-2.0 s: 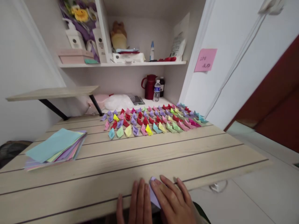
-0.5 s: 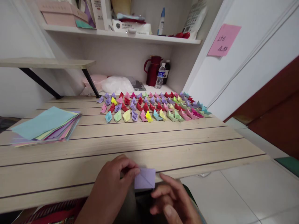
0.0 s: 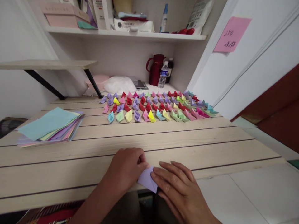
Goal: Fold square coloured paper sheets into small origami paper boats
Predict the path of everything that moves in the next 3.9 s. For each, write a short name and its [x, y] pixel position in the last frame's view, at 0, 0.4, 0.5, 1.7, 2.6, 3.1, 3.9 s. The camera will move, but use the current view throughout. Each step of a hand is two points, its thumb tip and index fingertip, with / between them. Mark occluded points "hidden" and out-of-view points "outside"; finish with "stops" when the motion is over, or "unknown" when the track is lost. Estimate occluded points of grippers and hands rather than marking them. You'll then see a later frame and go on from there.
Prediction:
folded purple origami paper: [148, 179] [148, 177] [149, 176] [149, 175] [147, 173] [144, 172] [148, 170]
left hand: [143, 163]/[146, 167] [125, 186]/[138, 178] [130, 193]/[143, 183] [143, 186]/[148, 183] [137, 177]/[140, 179] [137, 174]/[136, 164] [132, 196]/[146, 171]
right hand: [163, 186]/[151, 175] [163, 185]/[152, 175] [163, 185]/[152, 175] [158, 177]/[154, 179] [150, 167]/[159, 172] [150, 168]/[159, 171] [162, 182]/[155, 162]

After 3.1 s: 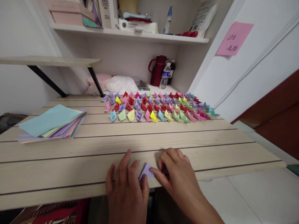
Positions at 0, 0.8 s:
left hand: [139, 173]/[138, 163] [134, 196]/[148, 171]
right hand: [152, 168]/[161, 171] [165, 182]/[158, 162]

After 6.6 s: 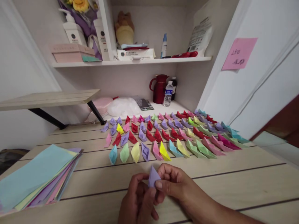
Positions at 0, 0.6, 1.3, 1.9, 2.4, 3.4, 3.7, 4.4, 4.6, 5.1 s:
folded purple origami paper: [154, 177] [153, 177] [160, 193] [158, 198] [159, 199] [165, 202] [162, 207] outside outside outside
left hand: [152, 184]/[151, 179] [156, 184]/[152, 194] [151, 187]/[148, 202] [154, 187]/[150, 199] [152, 187]/[153, 196] unknown
right hand: [155, 183]/[159, 185] [155, 186]/[162, 189] [166, 171]/[162, 194] [167, 206]/[152, 185] [165, 207]/[152, 187] [159, 204]/[169, 201] [157, 201]/[161, 205] unknown

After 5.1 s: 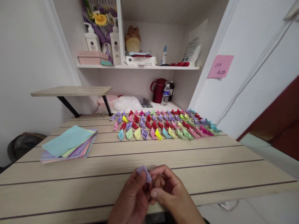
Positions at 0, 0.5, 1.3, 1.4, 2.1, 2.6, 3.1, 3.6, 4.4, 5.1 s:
folded purple origami paper: [144, 174] [147, 174] [156, 169] [160, 173] [164, 188] [153, 165] [155, 167] [152, 167] [160, 163] [153, 169]
left hand: [146, 172]/[148, 177] [152, 176]/[149, 177] [154, 172]/[154, 177] [148, 170]/[151, 171] [162, 181]/[162, 182] [151, 165]/[149, 176] [152, 167]/[150, 179] [138, 164]/[136, 166] [138, 163]/[138, 166] [150, 166]/[147, 170]
right hand: [150, 194]/[150, 180] [152, 180]/[154, 187] [164, 169]/[165, 180] [164, 169]/[164, 180] [162, 179]/[159, 186] [164, 163]/[159, 159] [160, 166]/[160, 176] [158, 165]/[160, 175] [164, 159]/[164, 171] [158, 167]/[158, 175]

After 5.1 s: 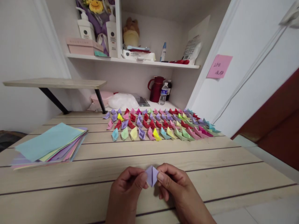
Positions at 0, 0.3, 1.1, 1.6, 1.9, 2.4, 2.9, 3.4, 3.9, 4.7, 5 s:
folded purple origami paper: [151, 175] [155, 182] [151, 171] [156, 164] [159, 164] [154, 170] [152, 174] [150, 177] [151, 179] [152, 182] [149, 178]
left hand: [147, 173]/[144, 177] [154, 174]/[152, 181] [147, 171]/[142, 174] [141, 169]/[141, 174] [149, 173]/[152, 172] [146, 168]/[151, 186] [149, 166]/[139, 193] [151, 168]/[138, 187] [151, 175]/[148, 183] [150, 181]/[148, 192] [147, 178]/[145, 181]
right hand: [156, 173]/[156, 183] [157, 177]/[156, 190] [155, 171]/[152, 165] [161, 161]/[158, 169] [164, 164]/[162, 170] [160, 167]/[158, 171] [158, 171]/[155, 176] [162, 178]/[153, 181] [148, 193]/[156, 160] [154, 182]/[155, 191] [152, 183]/[150, 172]

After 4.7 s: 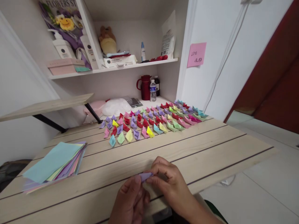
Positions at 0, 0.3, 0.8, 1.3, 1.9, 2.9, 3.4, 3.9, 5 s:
folded purple origami paper: [145, 177] [142, 173] [145, 170] [144, 175] [146, 176] [143, 176] [146, 169] [140, 176] [152, 170]
left hand: [141, 176]/[144, 185] [140, 174]/[141, 177] [142, 178]/[130, 169] [140, 178]/[141, 182] [142, 182]/[143, 181] [137, 181]/[136, 180] [137, 179]/[139, 180] [129, 180]/[139, 182] [135, 179]/[141, 177]
right hand: [147, 176]/[148, 183] [145, 177]/[143, 168] [148, 168]/[149, 174] [146, 179]/[144, 165] [150, 177]/[145, 170] [147, 173]/[146, 178] [150, 168]/[151, 170] [151, 174]/[146, 180] [153, 170]/[153, 169]

